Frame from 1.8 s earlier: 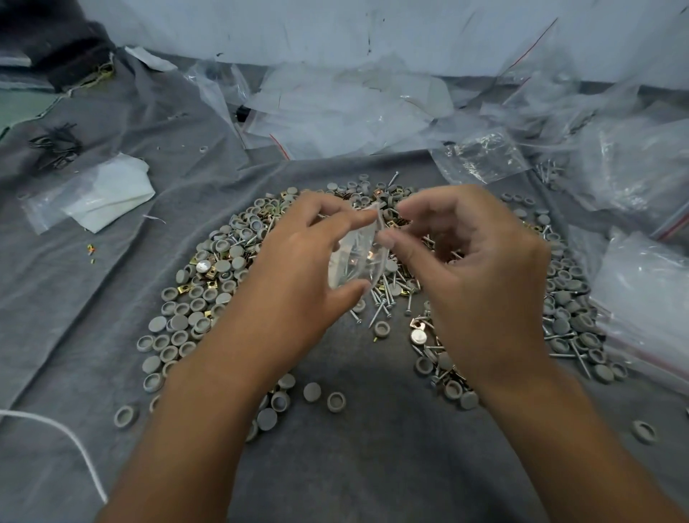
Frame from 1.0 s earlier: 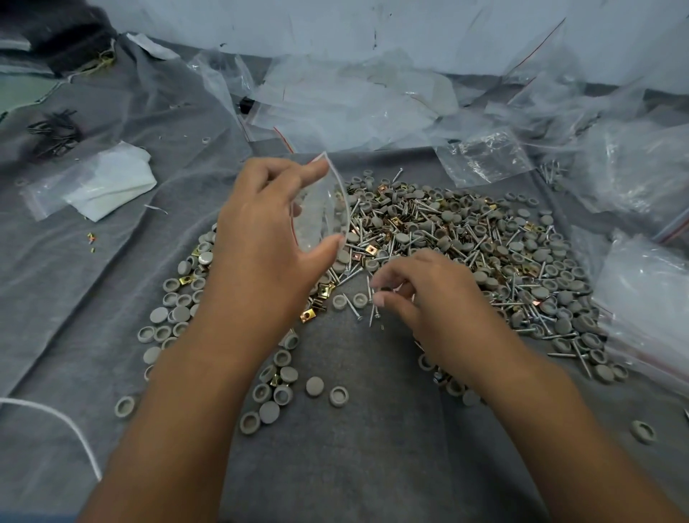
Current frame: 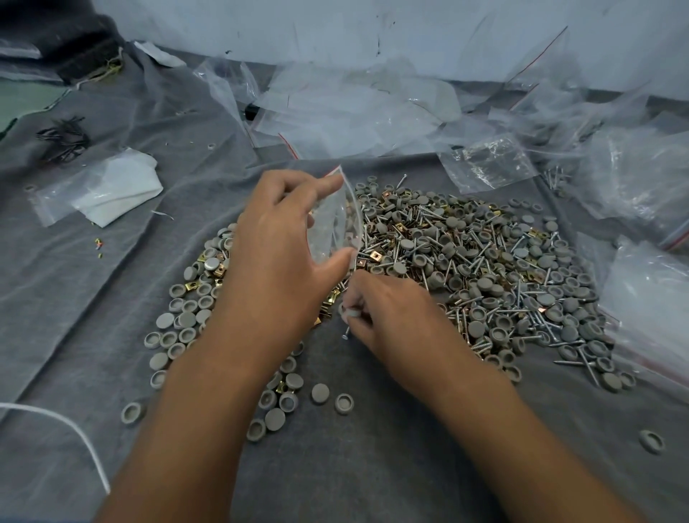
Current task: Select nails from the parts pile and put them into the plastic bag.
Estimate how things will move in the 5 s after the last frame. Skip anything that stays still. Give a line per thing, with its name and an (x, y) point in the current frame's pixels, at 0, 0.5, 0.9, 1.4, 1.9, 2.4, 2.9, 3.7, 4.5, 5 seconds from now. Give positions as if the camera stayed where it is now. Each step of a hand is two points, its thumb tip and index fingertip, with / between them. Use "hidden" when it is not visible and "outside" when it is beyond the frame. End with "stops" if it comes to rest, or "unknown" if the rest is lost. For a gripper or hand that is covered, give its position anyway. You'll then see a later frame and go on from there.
clear zip bag with red seal: (335, 221) (355, 239) (360, 238) (335, 220) (353, 236) (360, 249) (330, 224) (339, 229) (346, 239) (356, 244)
gray plastic cap: (347, 311) (389, 231) (406, 212) hidden hidden hidden hidden hidden hidden hidden
left hand: (352, 255)/(338, 174) (373, 269)/(368, 197) (372, 268)/(369, 193) (355, 254)/(341, 175) (372, 266)/(364, 190) (376, 271)/(374, 204) (346, 256)/(332, 176) (356, 261)/(343, 183) (365, 269)/(354, 190) (375, 276)/(366, 200)
right hand: (348, 311)/(352, 311) (375, 230)/(382, 220) (379, 215)/(384, 194) (359, 308)/(395, 307) (400, 225)/(399, 241) (369, 246)/(378, 222) (345, 297)/(371, 297) (371, 285)/(377, 285) (398, 208)/(392, 190) (405, 216)/(416, 205)

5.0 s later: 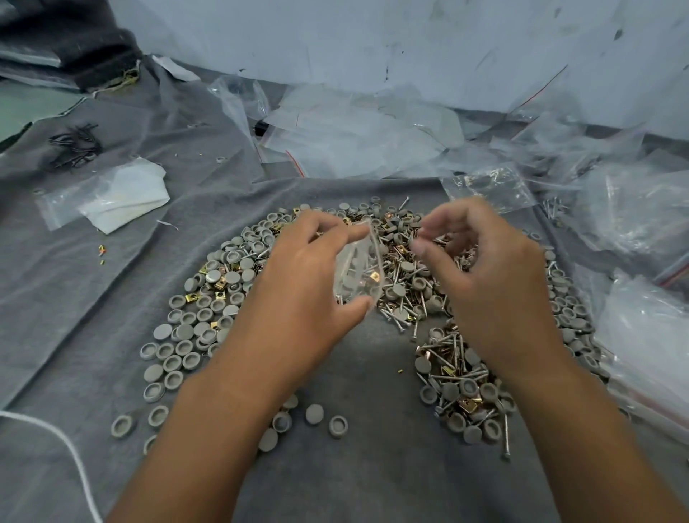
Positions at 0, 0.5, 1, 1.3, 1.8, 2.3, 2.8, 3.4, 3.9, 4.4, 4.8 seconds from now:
clear zip bag with red seal: (358, 266) (347, 259) (349, 261) (360, 268) (279, 195) (306, 228) (318, 244) (311, 240) (291, 232) (304, 226) (307, 227)
silver nail: hidden (396, 314) (405, 274) (367, 278) hidden hidden hidden hidden hidden hidden hidden
square brass clip: hidden (335, 335) (335, 335) (335, 335) (335, 335) (329, 335) (359, 297) hidden hidden hidden hidden
square brass clip: hidden hidden hidden hidden hidden hidden hidden hidden (331, 327) (335, 335) (322, 358)
left hand: (376, 299)/(370, 224) (365, 289)/(356, 211) (366, 291)/(359, 215) (377, 301)/(372, 226) (315, 226)/(269, 134) (325, 264)/(310, 180) (334, 278)/(324, 196) (328, 275)/(319, 194) (307, 255)/(295, 183) (324, 251)/(310, 180) (325, 252)/(312, 182)
right hand: (408, 242)/(419, 232) (399, 318)/(399, 306) (400, 278)/(402, 287) (385, 278)/(384, 269) (345, 316)/(349, 297) (323, 334)/(327, 316) (354, 308)/(353, 280) (373, 261)/(375, 246) (309, 342)/(322, 317) (332, 339)/(330, 323) (332, 334)/(332, 332)

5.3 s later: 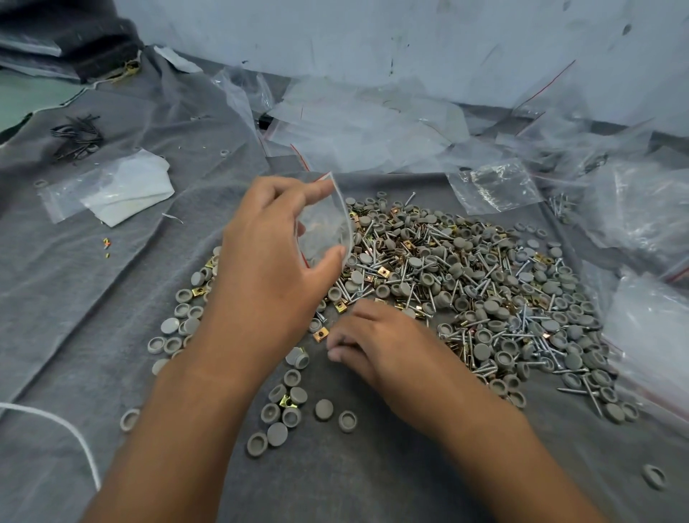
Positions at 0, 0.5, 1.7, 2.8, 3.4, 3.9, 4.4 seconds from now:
clear zip bag with red seal: (325, 224) (350, 258) (317, 225) (319, 228) (323, 229) (354, 258) (359, 253)
square brass clip: (320, 334) (320, 334) (320, 334) (320, 341) (318, 341) (372, 219) hidden
left hand: (342, 251)/(331, 179) (363, 283)/(371, 209) (335, 250)/(321, 178) (340, 251)/(329, 181) (340, 254)/(330, 185) (368, 282)/(369, 216) (367, 269)/(382, 208)
right hand: (326, 346)/(324, 344) (358, 250)/(365, 233) (338, 345)/(325, 328) (320, 347)/(325, 342) (315, 342)/(305, 326) (380, 230)/(375, 209) (382, 239)/(385, 214)

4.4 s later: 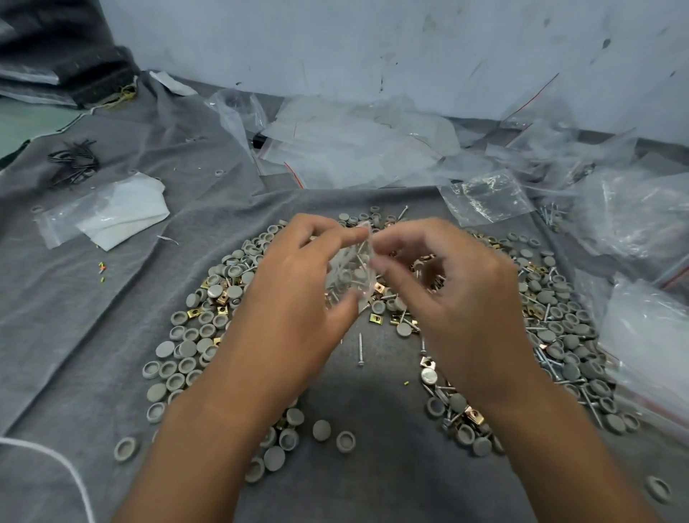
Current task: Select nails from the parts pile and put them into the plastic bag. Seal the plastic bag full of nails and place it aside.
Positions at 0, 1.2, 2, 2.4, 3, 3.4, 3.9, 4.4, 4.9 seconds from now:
clear zip bag with red seal: (351, 272) (392, 317) (419, 284) (413, 300) (412, 309) (419, 314) (422, 316) (425, 318) (445, 313)
left hand: (359, 287)/(373, 226) (394, 267)/(363, 195) (383, 251)/(374, 237) (394, 262)/(381, 240) (405, 266)/(401, 255) (423, 279)/(418, 264) (419, 279)/(416, 266) (443, 292)/(436, 275) (413, 277)/(409, 249)
right hand: (373, 258)/(375, 234) (433, 274)/(427, 267) (517, 238)/(488, 244) (477, 250)/(459, 253) (446, 268)/(445, 270) (440, 274)/(430, 273) (437, 280)/(432, 269) (433, 292)/(428, 290) (485, 269)/(470, 257)

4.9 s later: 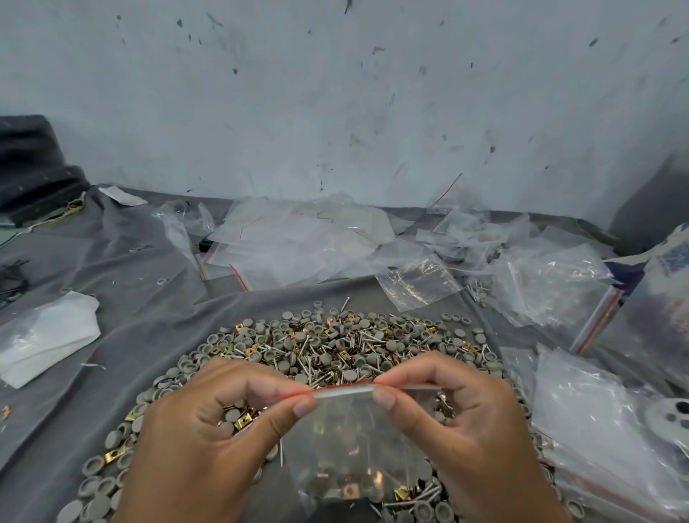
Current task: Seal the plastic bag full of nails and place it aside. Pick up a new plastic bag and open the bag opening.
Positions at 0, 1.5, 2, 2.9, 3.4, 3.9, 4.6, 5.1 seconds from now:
clear zip bag: hidden hidden hidden (603, 430) (568, 384) (359, 395) (334, 413) (304, 405)
left hand: (315, 415)/(315, 381) (327, 407)/(330, 381) (349, 424)/(339, 401) (289, 369)/(321, 350) (343, 401)/(367, 384) (344, 410)/(346, 413) (333, 398)/(327, 401) (296, 386)/(302, 389)
right hand: (381, 397)/(373, 379) (360, 404)/(359, 400) (358, 405)/(358, 401) (577, 445)/(572, 410) (561, 358)/(557, 369) (375, 374)/(367, 371) (359, 405)/(360, 388) (376, 522)/(367, 503)

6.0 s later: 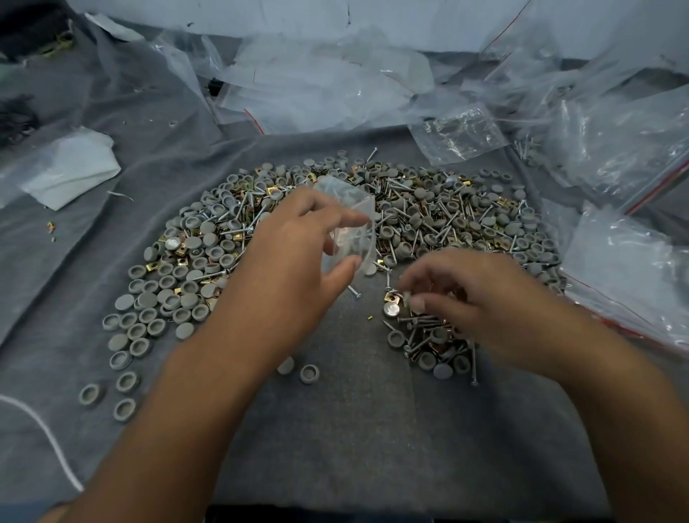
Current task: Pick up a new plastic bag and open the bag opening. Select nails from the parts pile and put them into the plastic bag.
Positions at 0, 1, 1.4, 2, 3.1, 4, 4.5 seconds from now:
clear zip bag: (347, 224) (338, 204) (310, 180) (337, 217) (338, 238) (310, 192) (337, 229)
gray plastic cap: (285, 366) (285, 366) (285, 366) (285, 366) (285, 366) (285, 366) (325, 294)
gray plastic cap: (396, 339) (396, 339) (396, 341) hidden (349, 232) hidden hidden
left hand: (359, 259)/(370, 219) (359, 240)/(350, 172) (341, 214)/(327, 138) (311, 226)/(361, 212) (320, 247)/(372, 219) (284, 204)/(332, 151) (317, 242)/(367, 193)
right hand: (404, 301)/(396, 295) (393, 279)/(387, 267) (384, 343)/(393, 329) (381, 289)/(384, 287) (369, 232)/(365, 223) (283, 377)/(302, 335) (320, 311)/(316, 293)

